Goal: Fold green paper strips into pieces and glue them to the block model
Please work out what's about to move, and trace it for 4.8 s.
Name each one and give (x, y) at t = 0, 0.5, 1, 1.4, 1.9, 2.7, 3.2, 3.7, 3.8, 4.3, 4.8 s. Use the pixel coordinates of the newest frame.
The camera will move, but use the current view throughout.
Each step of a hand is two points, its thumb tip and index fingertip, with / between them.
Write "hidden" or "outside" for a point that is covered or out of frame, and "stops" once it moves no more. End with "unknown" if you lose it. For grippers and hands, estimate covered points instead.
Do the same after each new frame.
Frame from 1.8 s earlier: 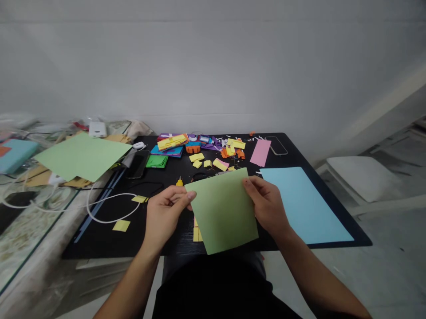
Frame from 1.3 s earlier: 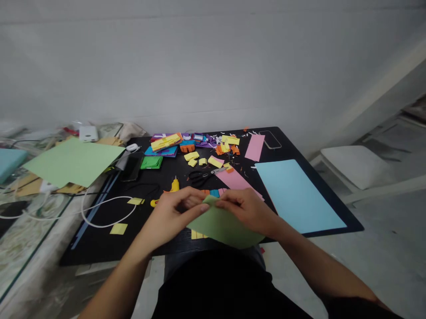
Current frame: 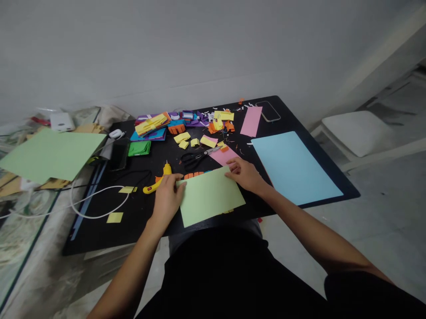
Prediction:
light green paper sheet: (210, 196) (210, 195) (209, 195) (203, 198) (204, 187) (203, 187) (202, 188) (201, 188) (201, 188) (201, 188) (207, 194)
left hand: (184, 183)/(183, 179) (196, 209)/(186, 201) (197, 211)/(185, 208) (193, 208)/(185, 202) (204, 202)/(200, 184) (202, 203)/(193, 186) (202, 203)/(192, 187) (202, 203)/(191, 187) (202, 203)/(192, 187) (202, 203)/(194, 185) (191, 202)/(182, 191)
right hand: (226, 174)/(225, 164) (199, 162)/(195, 162) (192, 167)/(187, 167) (197, 189)/(196, 173) (203, 198)/(207, 176) (203, 199)/(207, 177) (202, 199)/(204, 179) (202, 200)/(204, 179) (201, 201)/(204, 179) (201, 200)/(204, 178) (226, 181)/(220, 167)

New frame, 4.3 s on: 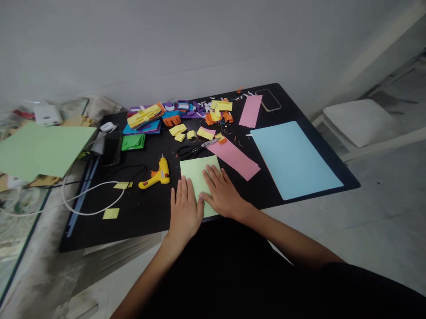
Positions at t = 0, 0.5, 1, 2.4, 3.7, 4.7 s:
light green paper sheet: (199, 182) (204, 188) (197, 186) (204, 188) (203, 185) (205, 190)
left hand: (200, 197)/(191, 179) (189, 196)/(179, 186) (179, 189)/(175, 185) (199, 192)/(198, 176) (205, 190)/(200, 172) (178, 191)/(172, 183)
right hand: (199, 194)/(201, 171) (225, 174)/(218, 159) (226, 166)/(224, 157) (211, 188)/(206, 173) (206, 186)/(202, 169) (228, 169)/(224, 154)

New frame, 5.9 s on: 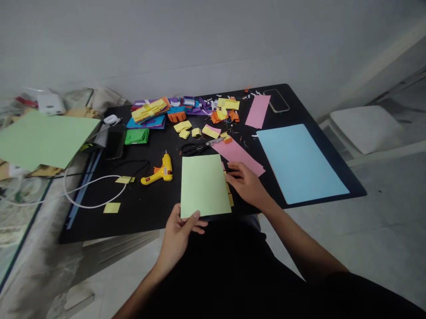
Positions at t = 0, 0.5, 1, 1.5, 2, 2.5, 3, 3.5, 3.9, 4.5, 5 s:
light green paper sheet: (204, 186) (206, 186) (208, 185) (207, 187) (207, 187) (207, 188) (207, 189) (207, 191) (206, 191) (204, 194) (187, 180)
pink, blue and yellow block panel with green backing: (230, 195) (230, 195) (230, 195) (230, 195) (230, 195) (230, 195) (230, 195) (230, 195) (230, 195) (225, 199) (196, 177)
left hand: (202, 210)/(193, 209) (187, 202)/(184, 204) (194, 203)/(184, 183) (193, 197)/(191, 189) (192, 198)/(191, 187) (192, 198)/(190, 187) (192, 198)/(191, 188) (189, 198)/(190, 188) (199, 213)/(205, 200) (197, 220)/(208, 205) (181, 193)/(180, 193)
right hand: (226, 176)/(226, 166) (226, 183)/(220, 172) (228, 184)/(220, 176) (222, 187)/(221, 182) (222, 190)/(218, 181) (220, 177)/(221, 161) (222, 180)/(217, 155) (216, 176)/(210, 159) (216, 177)/(209, 159) (219, 174)/(208, 163) (213, 166)/(211, 161)

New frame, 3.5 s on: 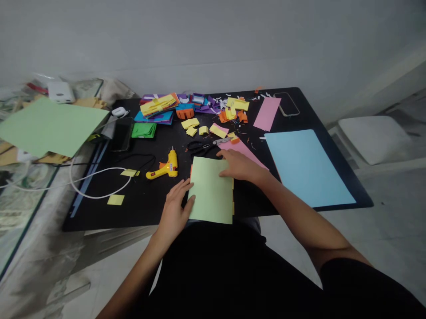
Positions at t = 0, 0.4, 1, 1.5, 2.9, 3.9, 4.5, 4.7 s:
light green paper sheet: (212, 190) (211, 190) (210, 192) (195, 177) (235, 195) (222, 189) stops
orange and yellow block panel with green backing: (190, 175) (190, 175) (190, 175) (190, 175) (199, 197) (194, 169) (209, 189) (206, 189)
pink, blue and yellow block panel with green backing: (233, 202) (233, 202) (231, 199) (204, 175) (242, 180) (239, 169) (233, 171) (229, 173)
left hand: (193, 196)/(194, 185) (203, 211)/(209, 199) (200, 219)/(211, 204) (185, 190)/(184, 190) (191, 218)/(202, 200) (190, 155)/(183, 151) (204, 182)/(193, 168) (199, 176)/(191, 167)
right hand: (220, 176)/(215, 158) (220, 176)/(215, 158) (225, 174)/(214, 162) (220, 165)/(218, 160) (245, 180)/(239, 174) (242, 172)/(240, 168) (239, 171)/(236, 166) (233, 177)/(230, 159)

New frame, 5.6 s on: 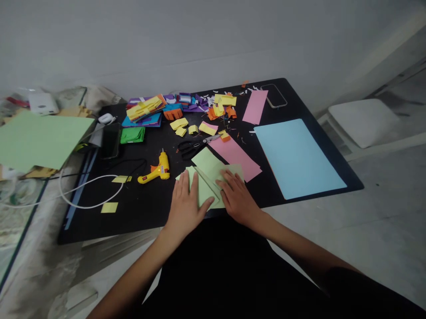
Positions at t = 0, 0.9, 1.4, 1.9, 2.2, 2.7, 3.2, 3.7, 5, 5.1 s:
orange and yellow block panel with green backing: (201, 188) (196, 187) (199, 192) (193, 195) (193, 195) (195, 186) (200, 183) stops
pink, blue and yellow block panel with green backing: (212, 168) (221, 177) (226, 179) (223, 179) stops
left hand: (212, 199)/(200, 173) (203, 202)/(202, 174) (208, 180)/(207, 162) (220, 159)/(222, 156) (222, 163)/(225, 158) (200, 190)/(196, 171) (213, 194)/(209, 172) (211, 191)/(210, 172) (214, 194)/(209, 170) (214, 194)/(209, 171)
right hand: (222, 191)/(214, 183) (213, 180)/(216, 168) (232, 190)/(232, 176) (235, 194)/(227, 183) (233, 196)/(231, 188) (211, 184)/(212, 165) (211, 188)/(211, 168) stops

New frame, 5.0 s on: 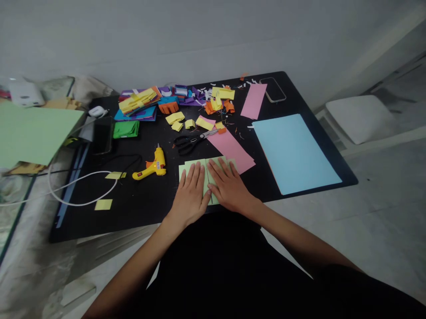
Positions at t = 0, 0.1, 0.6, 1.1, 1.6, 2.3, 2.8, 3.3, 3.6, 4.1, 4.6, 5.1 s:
light green paper sheet: (208, 183) (208, 183) (208, 183) (208, 183) (208, 183) (208, 183) (208, 183) (208, 183) (208, 183) (206, 186) (205, 190) (188, 89)
orange and yellow block panel with green backing: (197, 181) (197, 180) (197, 181) (197, 181) (197, 181) (198, 181) (199, 182) (198, 182) (192, 184) (176, 186) (167, 197) (184, 177)
pink, blue and yellow block panel with green backing: (218, 178) (218, 178) (219, 178) (218, 179) (218, 179) (220, 181) (221, 181) (221, 180) (227, 180) (249, 168) stops
long pink paper strip: (231, 150) (231, 150) (231, 150) (231, 150) (231, 150) (231, 150) (231, 150) (231, 150) (231, 150) (238, 143) stops
left hand: (211, 190)/(206, 166) (211, 190)/(206, 167) (209, 189)/(206, 167) (209, 189)/(206, 168) (209, 189)/(210, 169) (215, 193)/(212, 170) (215, 194)/(212, 171) (216, 194)/(211, 170) (210, 195)/(204, 170) (185, 201)/(185, 180) (169, 217)/(177, 199) (188, 193)/(192, 185)
right hand: (209, 185)/(205, 164) (209, 185)/(206, 165) (209, 185)/(206, 165) (210, 185)/(207, 168) (211, 185)/(207, 168) (230, 179)/(225, 166) (230, 185)/(226, 160) (210, 187)/(209, 166) (218, 184)/(214, 166) (222, 176)/(210, 160) (212, 174)/(208, 168) (219, 101)/(213, 93)

